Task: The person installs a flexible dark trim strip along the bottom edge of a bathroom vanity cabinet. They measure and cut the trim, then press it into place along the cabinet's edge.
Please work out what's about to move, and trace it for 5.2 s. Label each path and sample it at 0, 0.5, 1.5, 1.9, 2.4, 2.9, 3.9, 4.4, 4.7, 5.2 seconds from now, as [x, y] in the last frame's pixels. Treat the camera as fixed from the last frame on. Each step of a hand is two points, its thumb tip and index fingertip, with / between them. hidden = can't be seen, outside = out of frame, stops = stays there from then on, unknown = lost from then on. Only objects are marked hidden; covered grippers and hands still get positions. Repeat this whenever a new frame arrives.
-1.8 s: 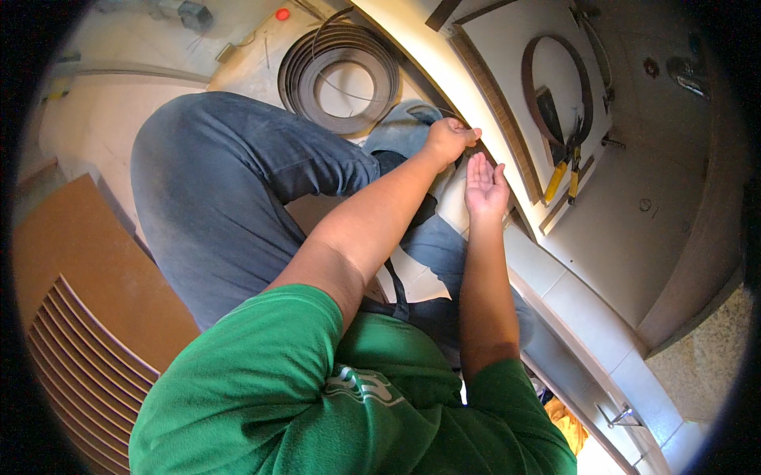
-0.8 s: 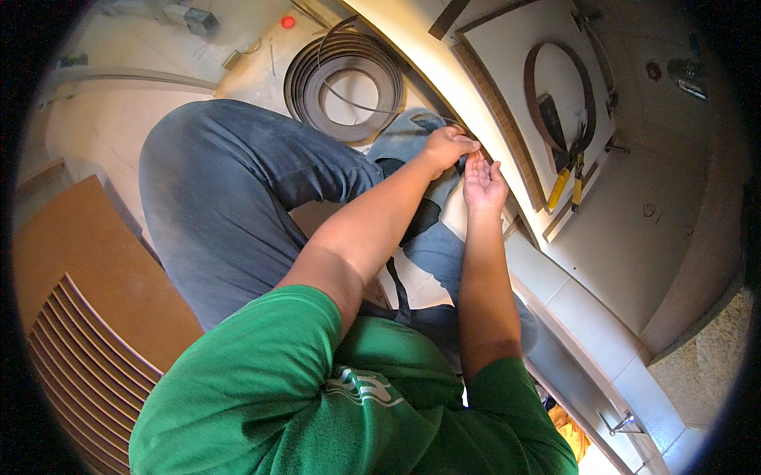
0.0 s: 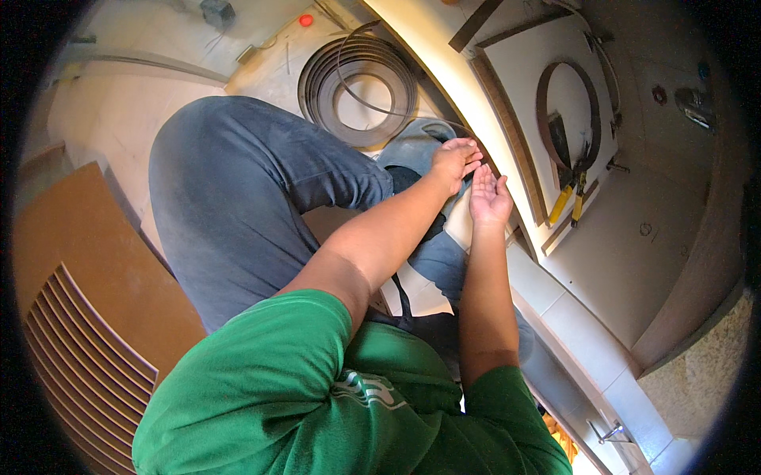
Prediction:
flexible dark brown trim strip: [452, 123] [448, 125] [439, 116] [441, 112] [446, 113] [447, 110] [451, 112] [454, 113] [453, 113] [448, 109]
left hand: [473, 143]/[472, 143] [473, 127]/[459, 123] [406, 87]/[400, 89] [469, 130]/[461, 128] [467, 131]/[466, 130] [466, 130]/[466, 130] [473, 144]/[474, 142] [475, 149]/[476, 142] [475, 149]/[478, 141] [451, 116]/[450, 111]

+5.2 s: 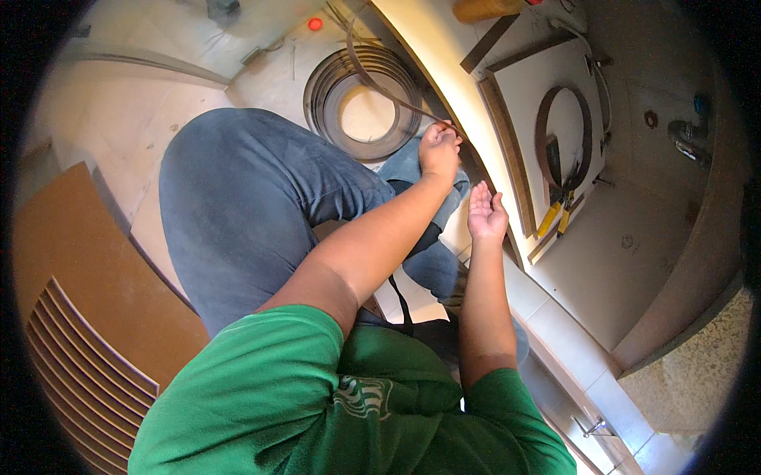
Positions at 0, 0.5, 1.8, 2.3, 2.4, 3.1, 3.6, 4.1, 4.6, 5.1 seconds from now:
flexible dark brown trim strip: [448, 123] [442, 120] [438, 108] [439, 103] [440, 105] [445, 106] stops
left hand: [452, 132]/[451, 127] [380, 65]/[376, 68] [377, 19]/[376, 24] [405, 79]/[408, 81] [420, 92]/[424, 91] [443, 111]/[442, 109] [448, 115]/[446, 115] [448, 113]/[448, 115] [450, 113]/[449, 113] [443, 102]/[443, 101]
right hand: [502, 192]/[487, 187] [501, 192]/[488, 187] [483, 160]/[460, 155] [470, 133]/[455, 130] [469, 133]/[455, 130] [473, 140]/[458, 142] [474, 167]/[462, 169] [473, 175]/[464, 176] [476, 140]/[475, 141] [459, 112]/[466, 113]

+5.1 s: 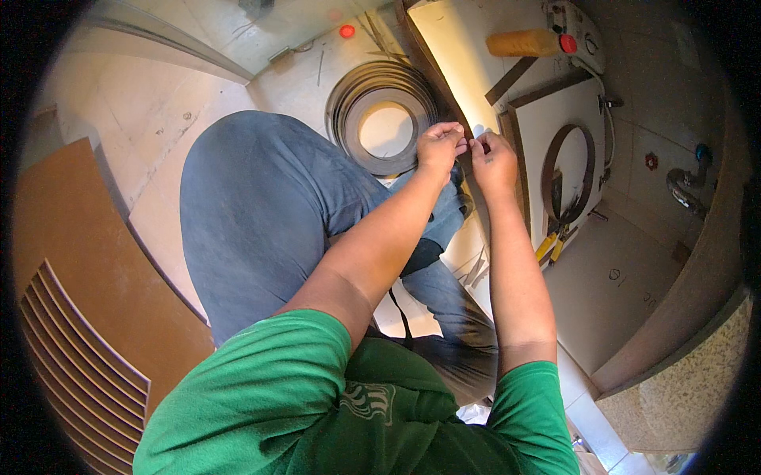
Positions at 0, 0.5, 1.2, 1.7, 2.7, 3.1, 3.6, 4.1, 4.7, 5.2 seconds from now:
flexible dark brown trim strip: [466, 132] [465, 129] [464, 123] [465, 121] [456, 121] [461, 124] [461, 122] [463, 124] [462, 130] [461, 131]
left hand: [460, 129]/[460, 127] [452, 107]/[450, 104] [462, 100]/[451, 100] [457, 92]/[448, 93] [431, 71]/[432, 68] [433, 71]/[434, 69] [434, 68]/[435, 68] [437, 78]/[438, 76] [439, 75]/[438, 76] [434, 69]/[434, 68]
right hand: [476, 141]/[481, 143] [475, 142]/[481, 143] [465, 113]/[472, 114] [463, 113]/[471, 113] [466, 72]/[465, 72] [499, 204]/[499, 205] [510, 304]/[508, 292] [472, 107]/[479, 106] [455, 88]/[461, 88] [455, 89]/[456, 87]

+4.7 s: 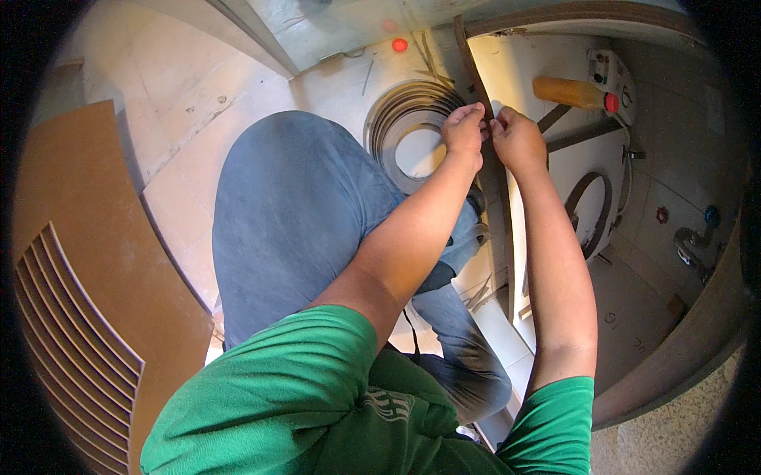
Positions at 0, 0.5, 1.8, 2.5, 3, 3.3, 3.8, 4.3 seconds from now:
flexible dark brown trim strip: [495, 164] [493, 164] [485, 154] [485, 157] [486, 154] stops
left hand: [481, 105]/[480, 106] [477, 98]/[477, 97] [459, 49]/[459, 48] [459, 51]/[456, 48] [459, 44]/[454, 43] [459, 44]/[452, 39] [455, 35]/[453, 32] [454, 27]/[459, 34]
right hand: [496, 123]/[502, 123] [495, 123]/[497, 121] [492, 122]/[495, 119] [494, 122]/[497, 120] [492, 122]/[498, 121] [499, 126]/[512, 133] [473, 272]/[477, 274] [471, 323]/[474, 325]

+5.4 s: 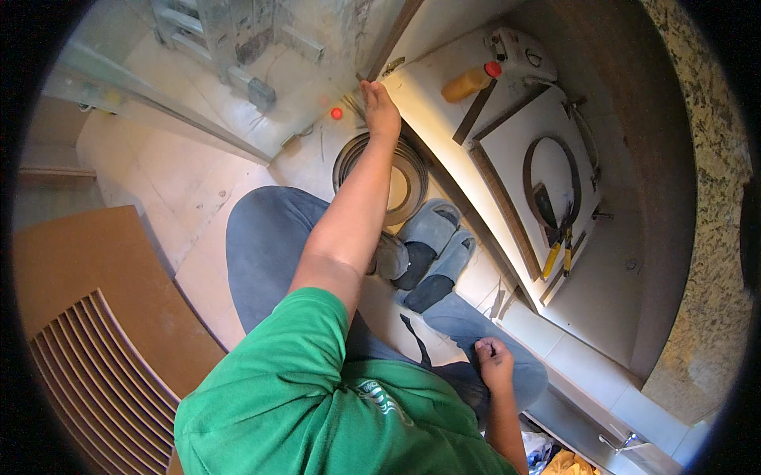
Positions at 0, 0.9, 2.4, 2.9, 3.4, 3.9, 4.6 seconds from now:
flexible dark brown trim strip: hidden [456, 199] [452, 192] [453, 194] [462, 204] [457, 198] [445, 185]
right hand: [479, 344]/[482, 346] [475, 346]/[477, 347] [454, 342]/[461, 330] [452, 339]/[456, 329] [483, 317]/[481, 330] [470, 320]/[472, 326] [469, 319]/[469, 325]

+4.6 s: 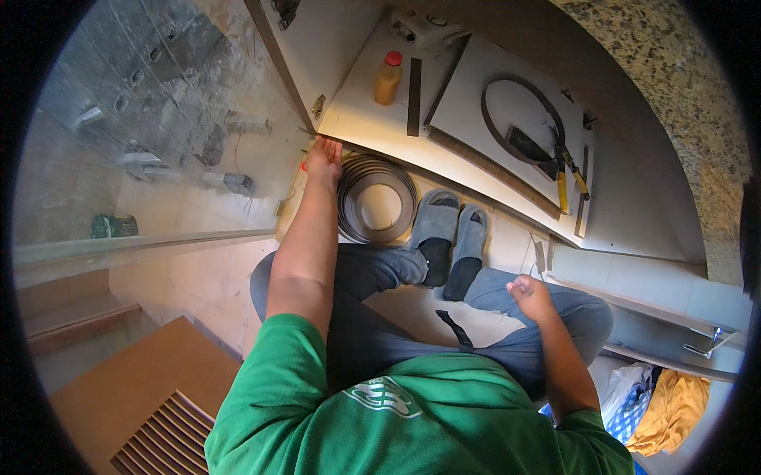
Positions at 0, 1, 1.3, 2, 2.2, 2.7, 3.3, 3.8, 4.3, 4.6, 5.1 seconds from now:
flexible dark brown trim strip: [430, 176] [429, 173] [429, 175] [431, 174] [431, 171] [354, 143] [321, 138] [323, 136] [420, 171] [443, 181] [446, 181]
left hand: [317, 136]/[322, 135] [309, 134]/[318, 135] [316, 136]/[322, 136] [327, 133]/[325, 136] [329, 131]/[327, 135] [322, 137]/[325, 138] [325, 141]/[326, 140] [326, 140]/[327, 140] [327, 141]/[328, 139] [323, 132]/[328, 129] [301, 114]/[333, 100]
right hand: [509, 287]/[513, 292] [509, 291]/[515, 296] [509, 291]/[514, 295] [509, 290]/[516, 295] [508, 291]/[515, 296] [351, 150]/[354, 146] [335, 146]/[332, 140] [338, 149]/[332, 141] [403, 212]/[405, 196] [530, 300]/[537, 293] [545, 326]/[550, 312]

